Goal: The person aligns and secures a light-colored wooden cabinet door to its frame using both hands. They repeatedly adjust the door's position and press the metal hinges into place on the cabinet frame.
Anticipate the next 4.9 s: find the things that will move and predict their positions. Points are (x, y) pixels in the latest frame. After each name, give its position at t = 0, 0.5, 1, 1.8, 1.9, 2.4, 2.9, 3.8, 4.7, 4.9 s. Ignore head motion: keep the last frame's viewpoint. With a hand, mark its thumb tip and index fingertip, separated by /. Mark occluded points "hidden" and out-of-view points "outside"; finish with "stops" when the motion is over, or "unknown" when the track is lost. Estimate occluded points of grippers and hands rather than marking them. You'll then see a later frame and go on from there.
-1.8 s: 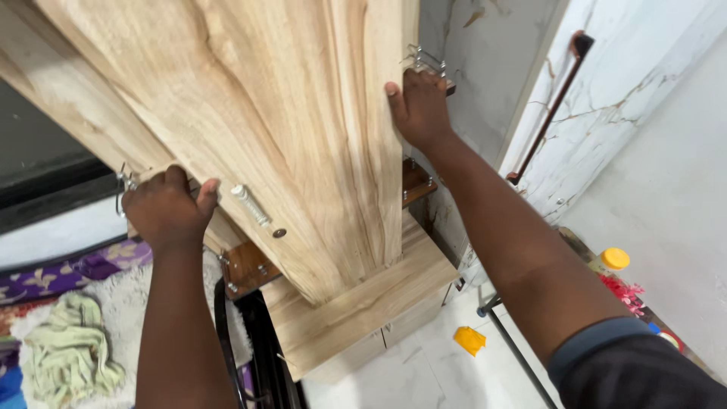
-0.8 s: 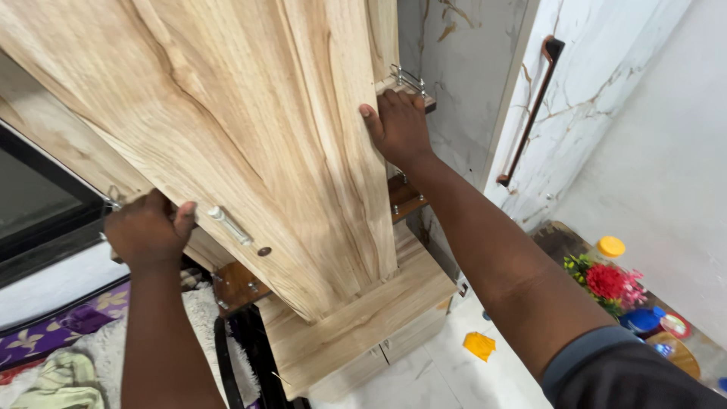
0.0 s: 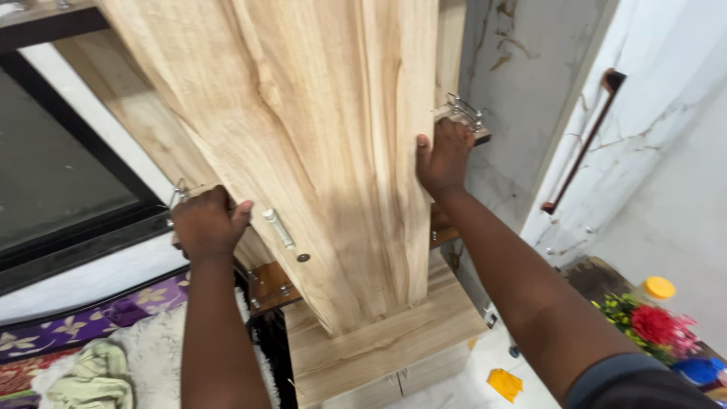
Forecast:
left hand: (256, 198)/(223, 209) (259, 199)/(228, 212) (260, 201)/(229, 214) (263, 208)/(233, 226) (265, 210)/(233, 228) (257, 209)/(225, 226) (254, 210)/(223, 225) (247, 210)/(214, 224) (246, 208)/(216, 225) (242, 205)/(212, 219)

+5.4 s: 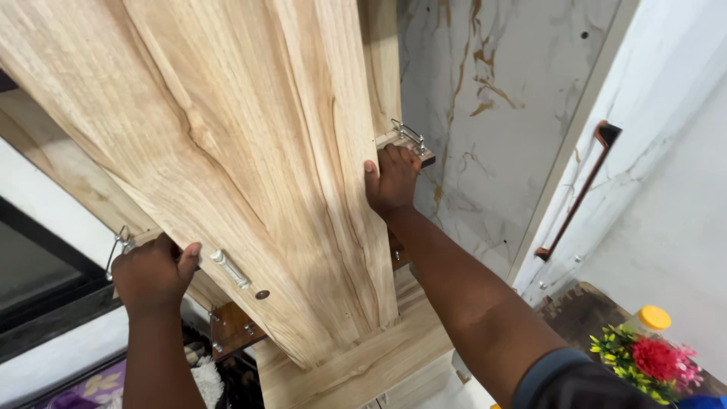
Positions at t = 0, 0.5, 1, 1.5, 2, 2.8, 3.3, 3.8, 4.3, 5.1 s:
left hand: (202, 241)/(175, 259) (210, 251)/(183, 267) (213, 241)/(184, 260) (214, 245)/(182, 265) (219, 245)/(187, 266) (215, 243)/(185, 264) stops

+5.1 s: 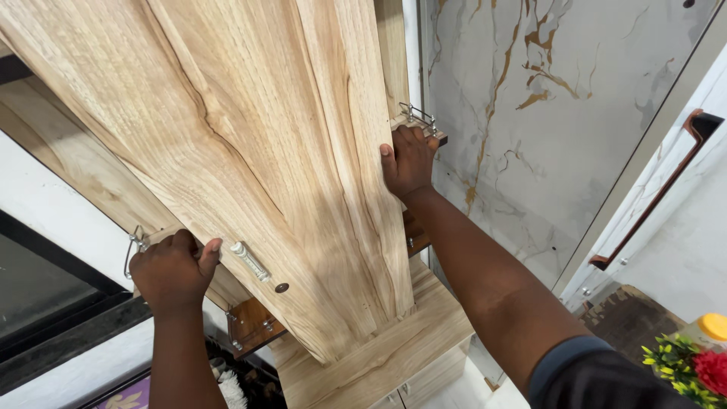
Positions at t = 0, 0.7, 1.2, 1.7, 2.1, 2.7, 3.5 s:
light wooden cabinet with side shelves: (307, 220) (300, 210) (288, 202) stops
left hand: (222, 235)/(190, 257) (219, 220)/(190, 227) (216, 181)/(161, 152) (187, 178)/(190, 184) (245, 190)/(244, 193) (449, 151)/(442, 135) (665, 224)/(636, 187)
right hand: (382, 144)/(385, 144) (375, 139)/(388, 124) (388, 155)/(400, 116) (430, 87)/(432, 97) (531, 88)/(514, 100) (687, 89)/(632, 93) outside

